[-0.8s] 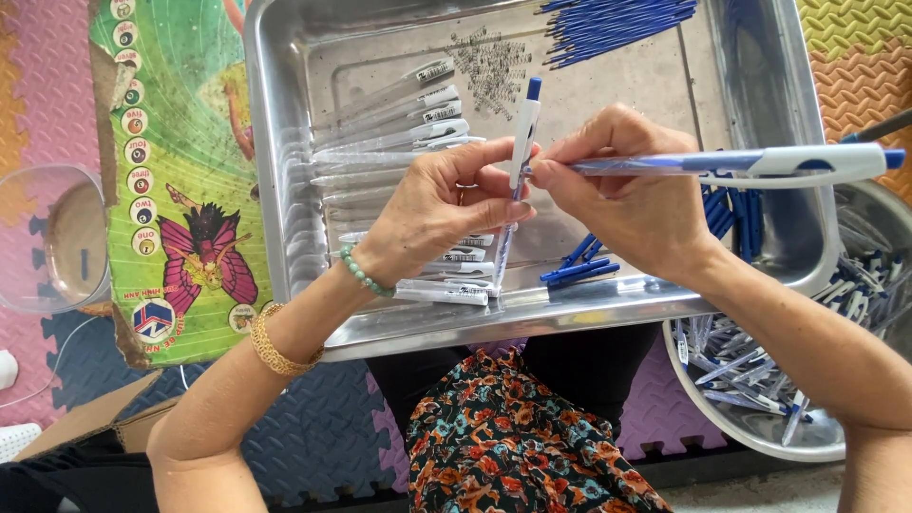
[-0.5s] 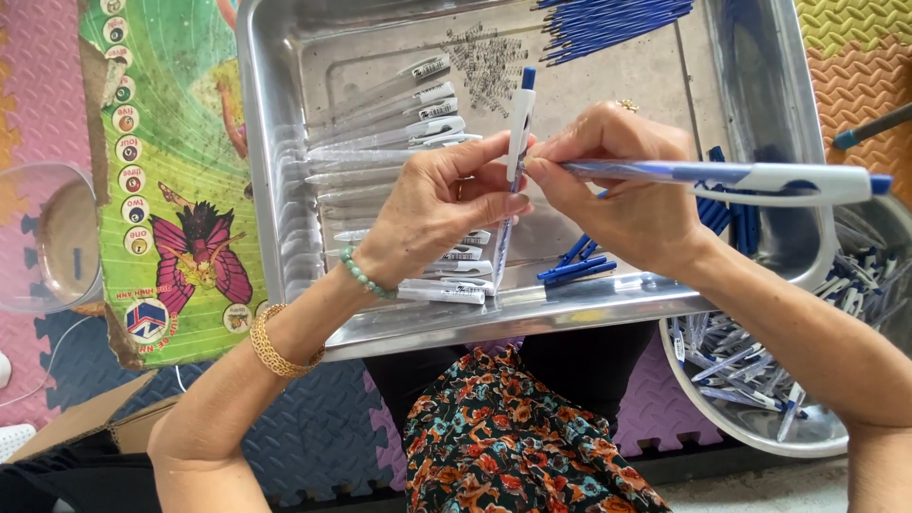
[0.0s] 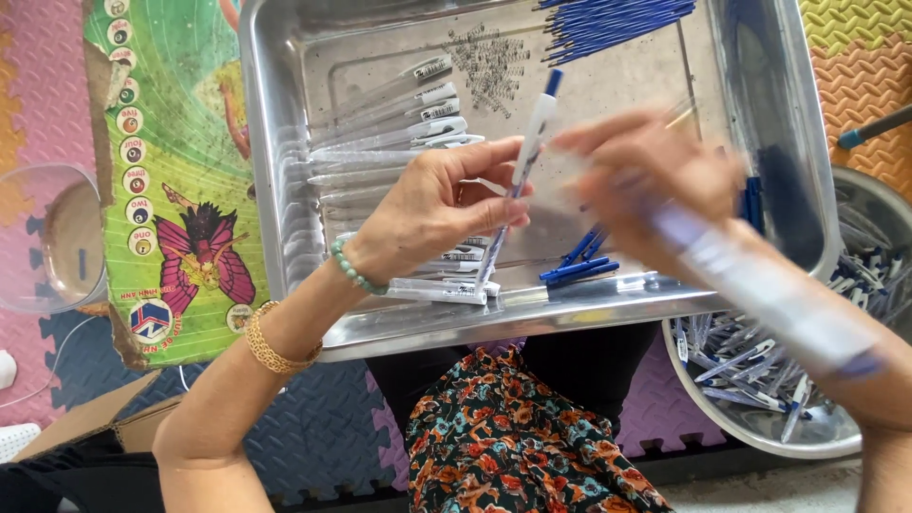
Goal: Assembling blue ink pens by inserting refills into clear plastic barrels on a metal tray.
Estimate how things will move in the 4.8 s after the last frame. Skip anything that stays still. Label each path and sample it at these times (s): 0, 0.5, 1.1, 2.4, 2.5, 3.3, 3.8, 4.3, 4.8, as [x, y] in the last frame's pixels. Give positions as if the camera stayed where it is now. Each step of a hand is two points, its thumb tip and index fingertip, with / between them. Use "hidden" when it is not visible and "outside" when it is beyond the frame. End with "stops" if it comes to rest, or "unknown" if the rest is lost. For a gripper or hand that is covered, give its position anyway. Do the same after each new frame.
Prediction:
clear pen barrel with white clip: [514, 192] [529, 231] [515, 147] [383, 82] hidden hidden hidden hidden hidden
assembled blue and white pen: [741, 271] [703, 35] [672, 81] [599, 31] [601, 30] hidden hidden hidden hidden
blue plastic plunger tube: [553, 84] [601, 124] [645, 224] stops
thin blue ink refill: hidden hidden [607, 131] [564, 75] [563, 75] [665, 40] stops
left hand: [518, 218]/[534, 141] [527, 254]/[562, 165] [492, 148]/[523, 139] [364, 80]/[384, 36] [430, 81]/[450, 50] [463, 115]/[443, 42] [392, 103]/[364, 18] [339, 196]/[321, 135] [312, 193]/[289, 133]
right hand: [567, 175]/[574, 170] [626, 61]/[614, 88] [618, 135]/[599, 105] [603, 63]/[615, 76] [600, 65]/[614, 78] unknown

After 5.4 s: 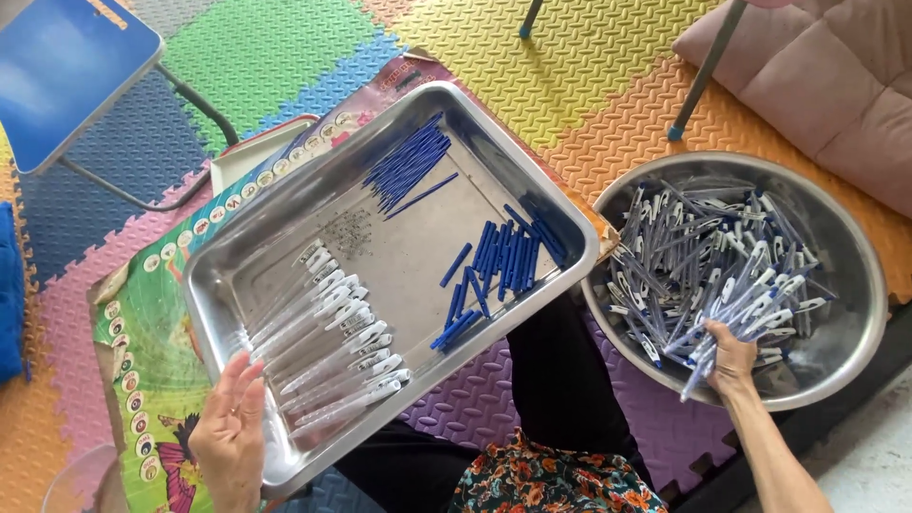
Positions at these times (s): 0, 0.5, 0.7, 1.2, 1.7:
bunch of assembled pens: [741, 313] [739, 278] [767, 240] [647, 138] [102, 404]
left hand: [263, 390]/[241, 358] [273, 387]/[251, 353] [271, 391]/[248, 358] [141, 389]/[86, 355] outside
right hand: [709, 319]/[713, 317] [706, 304]/[725, 281] [731, 280]/[755, 240] [648, 208]/[654, 214] [144, 494]/[164, 423]

